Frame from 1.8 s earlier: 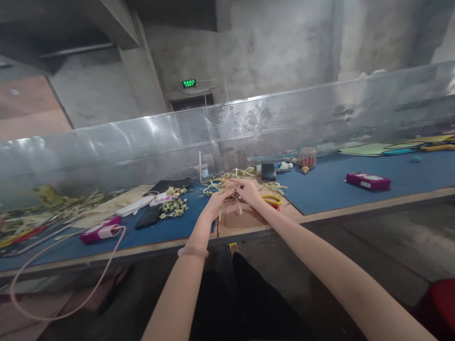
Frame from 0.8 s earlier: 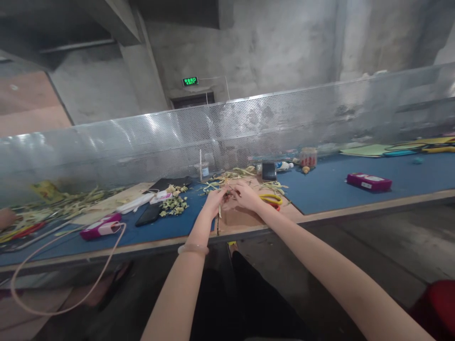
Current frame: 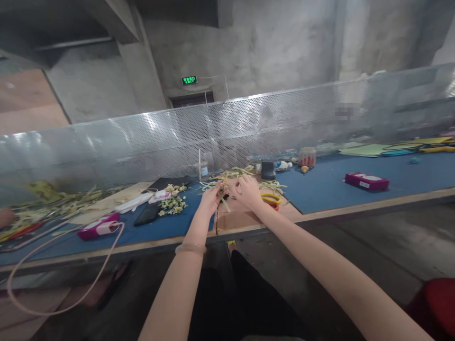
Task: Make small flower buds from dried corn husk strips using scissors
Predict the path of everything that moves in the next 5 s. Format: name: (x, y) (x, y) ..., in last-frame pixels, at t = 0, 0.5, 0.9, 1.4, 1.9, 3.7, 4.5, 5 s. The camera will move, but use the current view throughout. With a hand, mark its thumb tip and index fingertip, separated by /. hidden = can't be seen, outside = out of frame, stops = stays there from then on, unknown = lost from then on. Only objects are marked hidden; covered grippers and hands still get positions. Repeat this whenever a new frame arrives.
left hand: (222, 182)/(223, 186) (224, 185)/(224, 185) (223, 187)/(222, 184) (226, 187)/(227, 185) (230, 191)/(232, 189) (228, 190)/(229, 190) (231, 192)/(233, 191) (233, 194)/(235, 194)
right hand: (232, 189)/(233, 191) (226, 200)/(227, 204) (227, 205)/(228, 210) (233, 179)/(236, 192) (230, 180)/(231, 184) (231, 192)/(234, 196) (232, 184)/(231, 191) (230, 185)/(231, 189)

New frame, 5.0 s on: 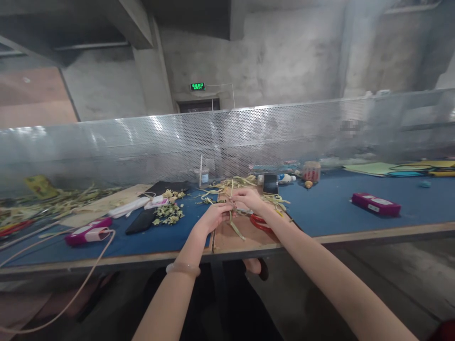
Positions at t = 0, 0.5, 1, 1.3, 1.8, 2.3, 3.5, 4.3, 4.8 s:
pale green corn husk strip: (231, 212) (230, 215) (230, 215) (227, 215) (227, 214) (225, 211) (222, 209) stops
left hand: (233, 208)/(235, 208) (236, 208)/(235, 209) (236, 206)/(235, 205) (232, 203)/(233, 203) (233, 207)/(233, 206) (226, 198)/(229, 200) (224, 195)/(226, 201) (227, 200)/(225, 202) (225, 200)/(222, 203)

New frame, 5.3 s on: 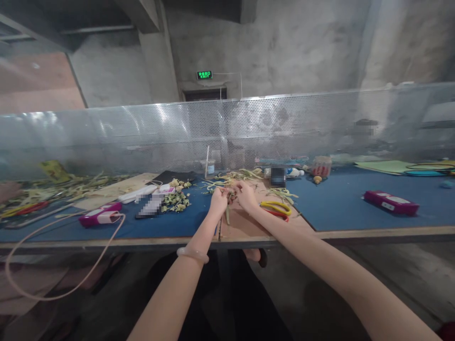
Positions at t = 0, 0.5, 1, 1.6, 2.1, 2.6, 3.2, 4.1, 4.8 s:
left hand: (229, 188)/(227, 191) (233, 189)/(230, 191) (235, 189)/(232, 190) (235, 190)/(234, 191) (234, 189)/(235, 191) (238, 194)/(238, 193) (223, 186)/(223, 184) (226, 188)/(224, 186) (228, 188)/(227, 187)
right hand: (236, 188)/(234, 191) (237, 186)/(235, 189) (239, 185)/(236, 187) (240, 184)/(237, 185) (240, 183)/(238, 184) (236, 182)/(235, 188) (226, 195)/(229, 191) (229, 202)/(232, 206) (237, 188)/(232, 183)

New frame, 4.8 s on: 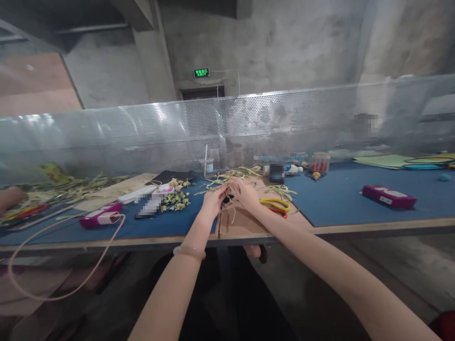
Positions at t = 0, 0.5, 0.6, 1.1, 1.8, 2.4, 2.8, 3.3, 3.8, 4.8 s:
pale green corn husk strip: (230, 199) (231, 198) (232, 197) (228, 189) (226, 193) (231, 197) (233, 201) (231, 202) (230, 198) (230, 196)
left hand: (226, 186)/(225, 185) (228, 186)/(227, 184) (229, 186)/(228, 185) (226, 184)/(225, 184) (225, 186)/(224, 187) (228, 186)/(228, 190) (232, 186)/(236, 191) (238, 196)/(236, 196) (233, 191)/(230, 191) (233, 193)/(231, 195)
right hand: (235, 186)/(230, 181) (235, 186)/(231, 185) (236, 187)/(231, 185) (236, 182)/(234, 180) (230, 198)/(229, 198) (233, 186)/(232, 190) (231, 186)/(231, 190) (231, 189)/(235, 193) (233, 181)/(236, 184) (232, 189)/(232, 191)

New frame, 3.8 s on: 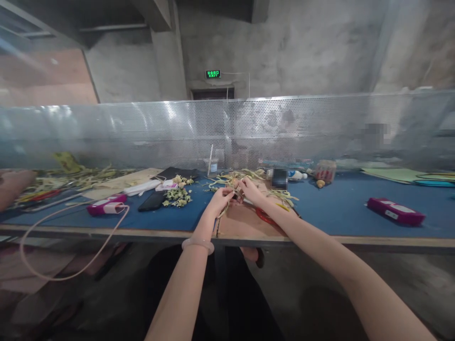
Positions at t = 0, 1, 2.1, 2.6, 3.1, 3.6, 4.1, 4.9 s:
right hand: (236, 182)/(239, 186) (234, 190)/(235, 192) (232, 195)/(231, 196) (235, 189)/(235, 192) (237, 189)/(239, 194) (237, 187)/(239, 192) (233, 189)/(234, 194) (235, 198)/(227, 193)

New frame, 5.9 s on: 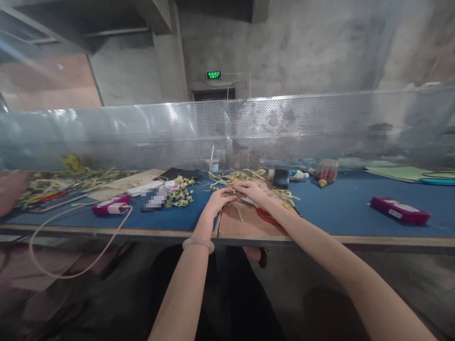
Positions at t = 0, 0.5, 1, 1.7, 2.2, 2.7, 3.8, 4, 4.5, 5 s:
right hand: (235, 189)/(235, 192) (236, 188)/(235, 191) (235, 191)/(237, 194) (234, 193)/(238, 197) (233, 191)/(237, 194) (233, 192)/(234, 196) (231, 203)/(229, 199) (230, 200)/(230, 200) (232, 190)/(237, 197) (235, 189)/(235, 193)

